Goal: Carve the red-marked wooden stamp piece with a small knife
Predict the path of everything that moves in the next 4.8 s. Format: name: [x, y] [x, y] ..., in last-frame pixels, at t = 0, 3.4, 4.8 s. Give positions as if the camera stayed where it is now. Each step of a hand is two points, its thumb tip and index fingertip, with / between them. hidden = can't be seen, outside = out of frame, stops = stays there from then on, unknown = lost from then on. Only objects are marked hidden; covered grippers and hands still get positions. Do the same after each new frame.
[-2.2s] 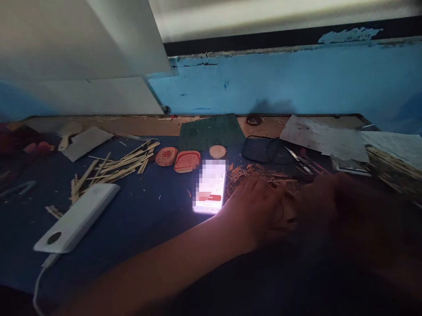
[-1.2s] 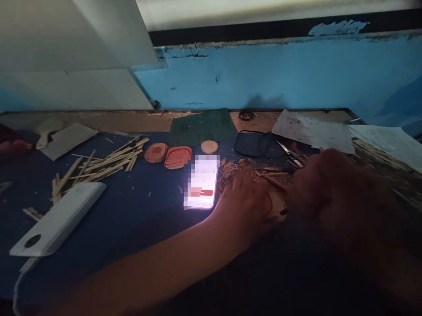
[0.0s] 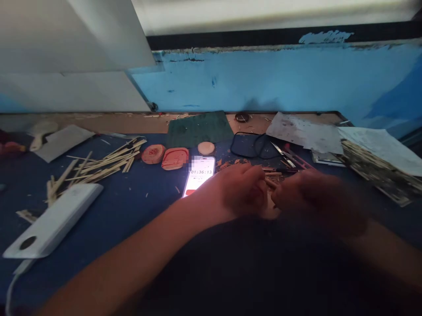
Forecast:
left hand: [259, 207]/[259, 187] [247, 196]/[254, 198] [244, 196]/[252, 196]

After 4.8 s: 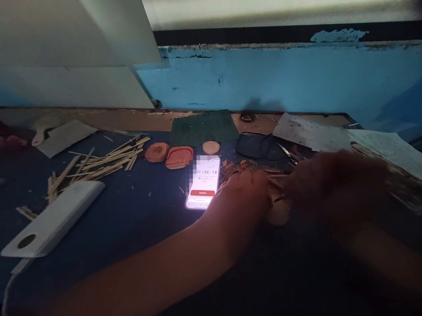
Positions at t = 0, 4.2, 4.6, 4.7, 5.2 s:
left hand: [251, 198]/[259, 199] [255, 196]/[260, 197] [254, 195]/[259, 197] [257, 197]/[259, 198] [252, 203]/[254, 176]
right hand: [314, 153]/[329, 189] [302, 159]/[322, 196] [284, 172]/[313, 198] [281, 173]/[310, 199] [306, 164]/[327, 195]

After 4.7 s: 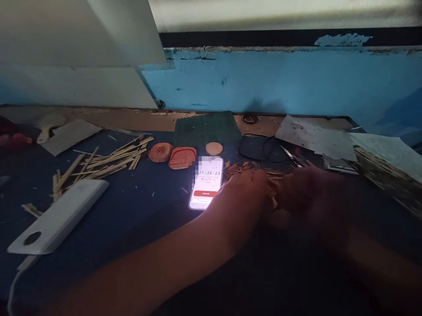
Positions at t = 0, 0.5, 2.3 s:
red-marked wooden stamp piece: hidden [259, 195] [273, 198]
left hand: [260, 198]/[262, 199] [254, 204]/[257, 177] [270, 203]/[268, 203]
right hand: [286, 175]/[314, 202] [311, 167]/[331, 197] [306, 178]/[320, 210]

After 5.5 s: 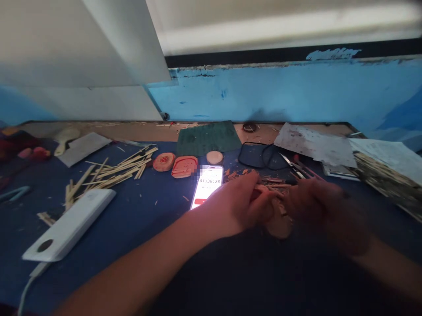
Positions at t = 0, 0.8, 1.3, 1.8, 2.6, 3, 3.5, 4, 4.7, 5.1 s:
red-marked wooden stamp piece: [265, 201] [270, 214] [270, 215] [265, 209] [265, 208] [265, 208] [265, 209] [264, 210] stops
left hand: [275, 192]/[260, 196] [269, 204]/[264, 204] [272, 208]/[266, 211] [284, 241]/[266, 196] [283, 238]/[269, 197] [280, 237]/[267, 198] [279, 240]/[262, 199] [281, 244]/[261, 195] [287, 239]/[265, 203] [276, 243]/[260, 198]
right hand: [300, 178]/[318, 215] [298, 175]/[322, 214] [282, 185]/[306, 225] [293, 171]/[320, 209] [292, 171]/[315, 212] [281, 177]/[305, 217] [293, 174]/[318, 211] [301, 173]/[320, 211] [284, 188]/[297, 225] [288, 176]/[311, 212]

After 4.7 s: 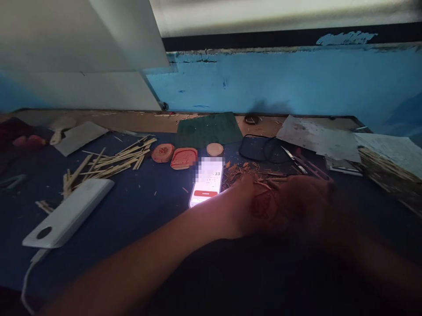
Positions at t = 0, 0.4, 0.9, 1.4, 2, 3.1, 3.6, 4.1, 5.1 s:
red-marked wooden stamp piece: [263, 203] [261, 203] [263, 194] stops
left hand: [286, 231]/[264, 196] [274, 234]/[260, 191] [277, 222]/[267, 172] [282, 219]/[269, 184] [278, 222]/[262, 181] [276, 219]/[259, 182] stops
right hand: [286, 181]/[297, 218] [291, 169]/[312, 205] [297, 166]/[322, 205] [279, 175]/[298, 216] [292, 167]/[307, 208] [281, 176]/[299, 215] [288, 174]/[299, 214] [282, 172]/[298, 212] [286, 168]/[304, 209]

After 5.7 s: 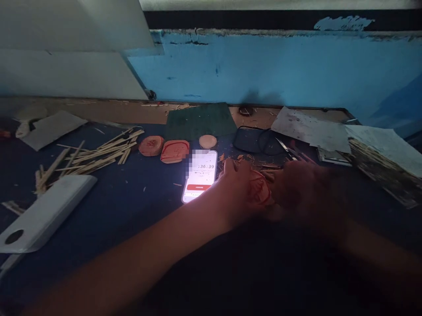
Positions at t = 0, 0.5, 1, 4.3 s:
small carving knife: [269, 176] [276, 181] [269, 178] hidden
right hand: [279, 165]/[298, 206] [288, 159]/[312, 201] [283, 164]/[297, 204] unknown

